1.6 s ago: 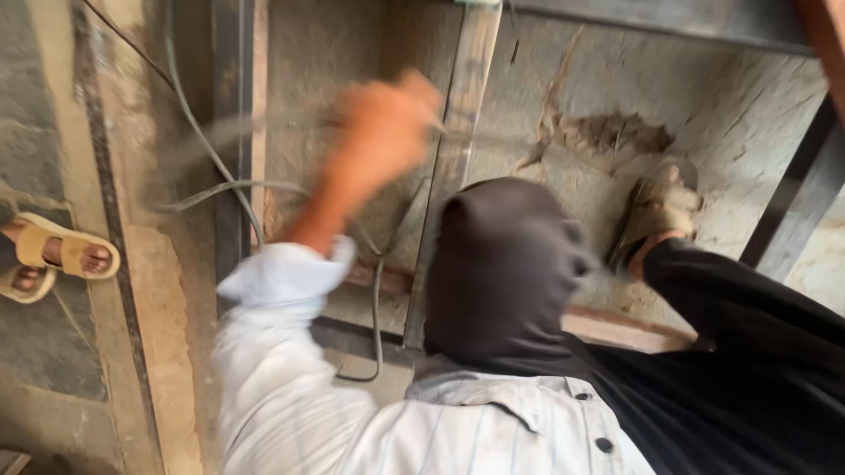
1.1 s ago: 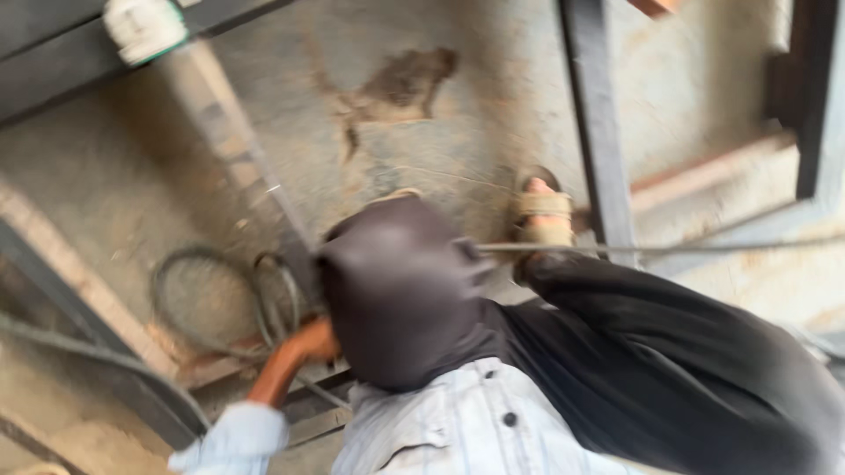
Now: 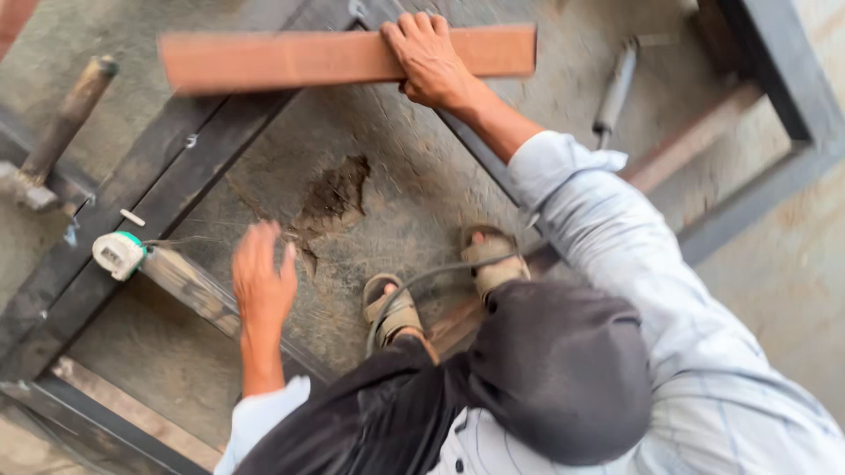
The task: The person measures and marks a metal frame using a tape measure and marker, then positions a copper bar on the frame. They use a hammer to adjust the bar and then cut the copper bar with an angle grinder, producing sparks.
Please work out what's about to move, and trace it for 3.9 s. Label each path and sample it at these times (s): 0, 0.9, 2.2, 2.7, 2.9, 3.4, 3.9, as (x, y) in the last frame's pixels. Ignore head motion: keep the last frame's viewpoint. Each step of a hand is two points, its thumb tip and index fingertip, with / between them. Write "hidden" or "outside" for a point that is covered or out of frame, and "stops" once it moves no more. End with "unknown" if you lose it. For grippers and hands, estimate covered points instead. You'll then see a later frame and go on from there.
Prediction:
copper-coloured rectangular bar: (349, 58) (436, 165) (432, 165) (437, 164) (436, 163) (428, 167) (430, 168)
left hand: (294, 247)/(275, 221) (358, 233)/(337, 194) (356, 235)/(335, 194) (359, 231)/(337, 192) (360, 232)/(338, 192) (363, 229)/(341, 189) (364, 229)/(343, 188)
right hand: (405, 79)/(386, 27) (528, 111)/(535, 108) (526, 107)/(533, 107) (529, 115)/(543, 84) (533, 109)/(540, 109) (536, 114)/(536, 108) (543, 88)/(542, 94)

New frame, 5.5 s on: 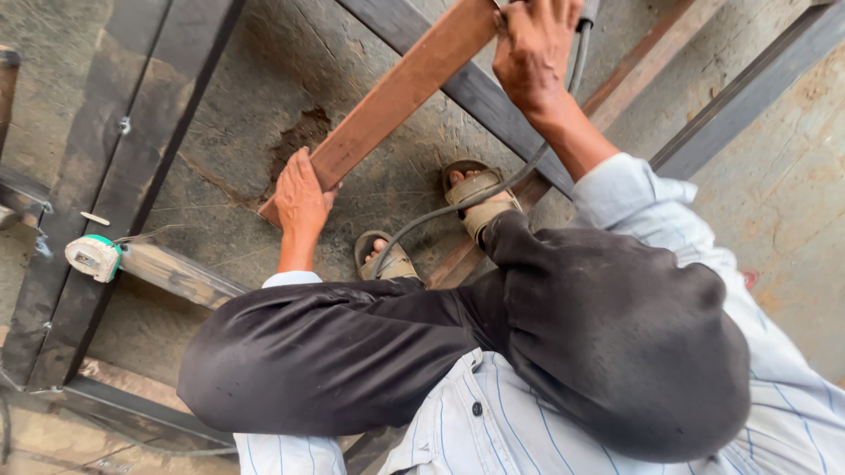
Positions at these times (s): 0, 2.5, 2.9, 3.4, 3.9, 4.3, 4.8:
copper-coloured rectangular bar: (389, 103) (398, 132) (408, 156) (399, 137) (398, 111) (388, 111) (364, 126)
left hand: (339, 187)/(303, 147) (338, 203)/(306, 178) (332, 210)/(319, 195) (337, 201)/(310, 176) (321, 195)/(312, 151) (331, 182)/(304, 147) (311, 214)/(285, 183)

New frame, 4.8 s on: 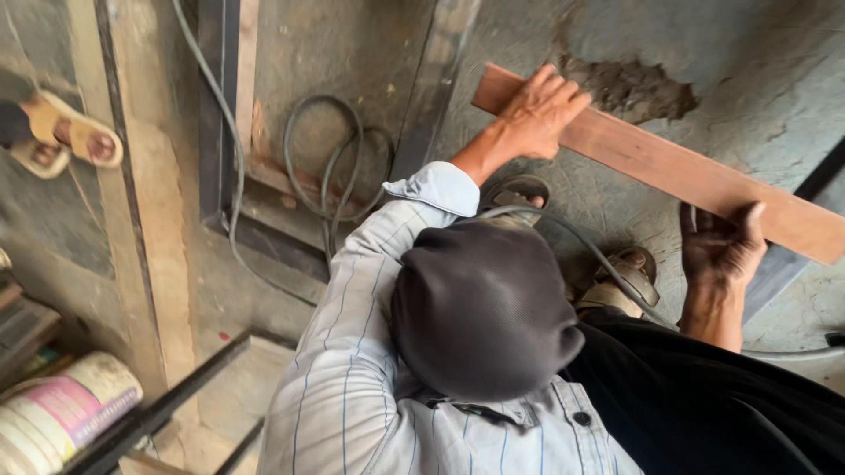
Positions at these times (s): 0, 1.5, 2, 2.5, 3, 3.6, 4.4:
copper-coloured rectangular bar: (667, 165) (588, 168) (581, 169) (582, 165) (554, 155) (583, 160) (600, 164)
left hand: (552, 128)/(591, 94) (465, 146)/(496, 101) (454, 145)/(484, 97) (454, 145)/(483, 97) (454, 143)/(482, 95) (454, 138)/(484, 89) (494, 142)/(524, 101)
right hand: (770, 205)/(745, 187) (642, 197)/(637, 183) (629, 198)/(624, 183) (626, 190)/(617, 181) (595, 216)/(598, 215) (690, 129)/(735, 122) (744, 149)/(746, 156)

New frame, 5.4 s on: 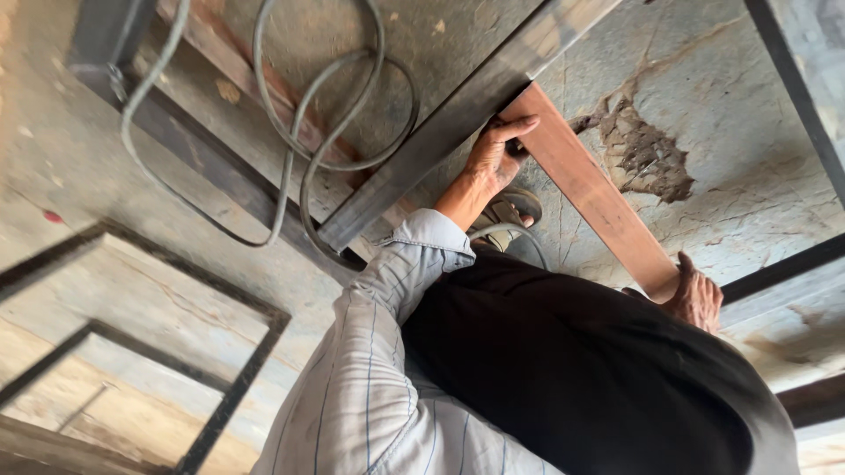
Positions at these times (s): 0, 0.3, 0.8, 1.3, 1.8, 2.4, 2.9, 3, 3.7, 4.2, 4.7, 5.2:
copper-coloured rectangular bar: (591, 193) (600, 193) (611, 193) (596, 197) (587, 219) (599, 237) (582, 214) (584, 215) (586, 221) (594, 224) (623, 255) (597, 226)
left hand: (535, 118)/(527, 99) (543, 129)/(538, 113) (552, 130)/(548, 116) (565, 219)/(538, 217) (586, 243)/(616, 232) (549, 217)/(603, 187) (542, 206)/(590, 179) (544, 205)/(592, 178) (547, 214)/(586, 189) (556, 219)/(603, 194) (580, 224)/(621, 202) (550, 204)/(603, 180)
right hand: (629, 293)/(684, 255) (639, 294)/(685, 264) (643, 291)/(692, 266) (630, 292)/(677, 268) (601, 282)/(644, 257) (605, 240)/(641, 226) (699, 288)/(752, 275) (760, 326)/(813, 307) (786, 304)/outside (743, 250)/(799, 250) (691, 239)/(737, 237) (607, 252)/(661, 240)

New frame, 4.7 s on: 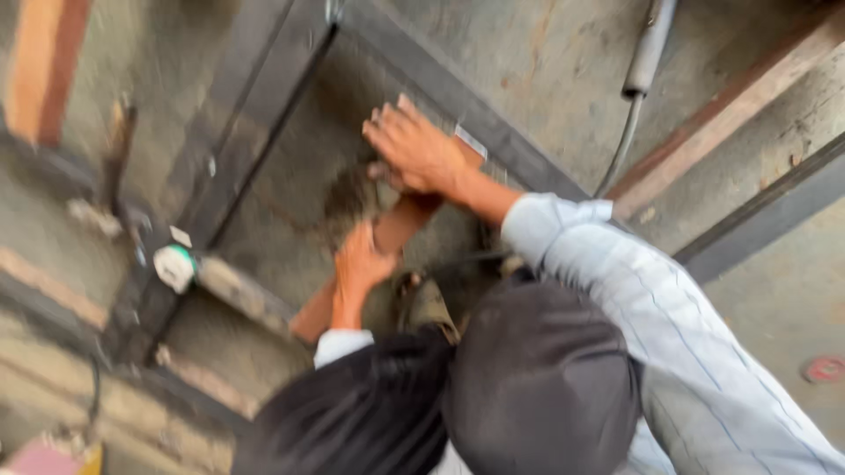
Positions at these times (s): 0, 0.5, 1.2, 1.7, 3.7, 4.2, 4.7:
copper-coloured rectangular bar: (396, 227) (388, 236) (337, 107) (292, 51) (295, 70) stops
left hand: (396, 242)/(373, 210) (394, 257)/(366, 221) (342, 142)/(301, 105) (307, 72)/(264, 42) outside outside outside
right hand: (371, 170)/(366, 119) (425, 205)/(392, 176) (508, 94)/(513, 38) (693, 182)/(741, 169) outside outside outside

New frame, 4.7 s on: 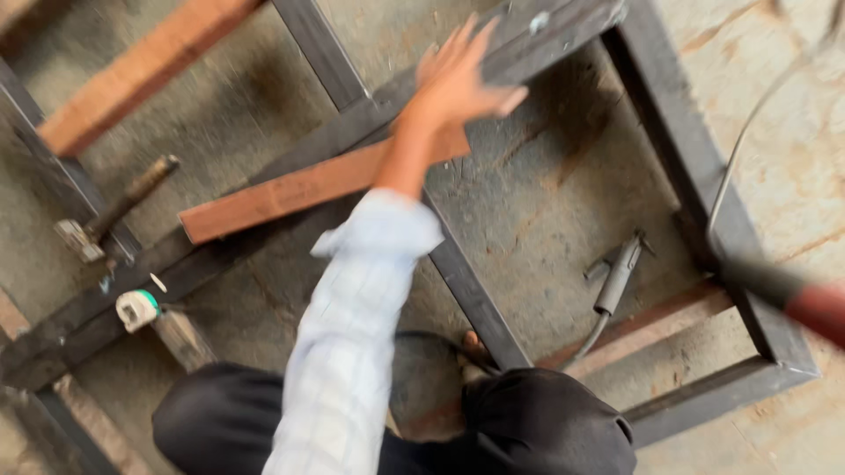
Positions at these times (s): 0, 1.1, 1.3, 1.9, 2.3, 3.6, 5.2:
copper-coloured rectangular bar: (325, 182) (325, 182) (325, 182) (325, 182) (325, 182) (327, 200) (329, 201)
red angle grinder: (816, 306) (642, 352) (581, 292) (605, 249) (602, 266) (551, 236) (555, 241)
left hand: (510, 103)/(483, 26) (596, 407)/(593, 316) (589, 390)/(576, 303) (535, 340)/(542, 308) (426, 238)/(402, 167) (362, 210)/(346, 171) (379, 213)/(349, 177)
right hand: outside (669, 370)/(734, 343) (572, 375)/(617, 349) (597, 261)/(577, 259) (572, 293)/(620, 265) (528, 271)/(573, 235) (529, 270)/(576, 234)

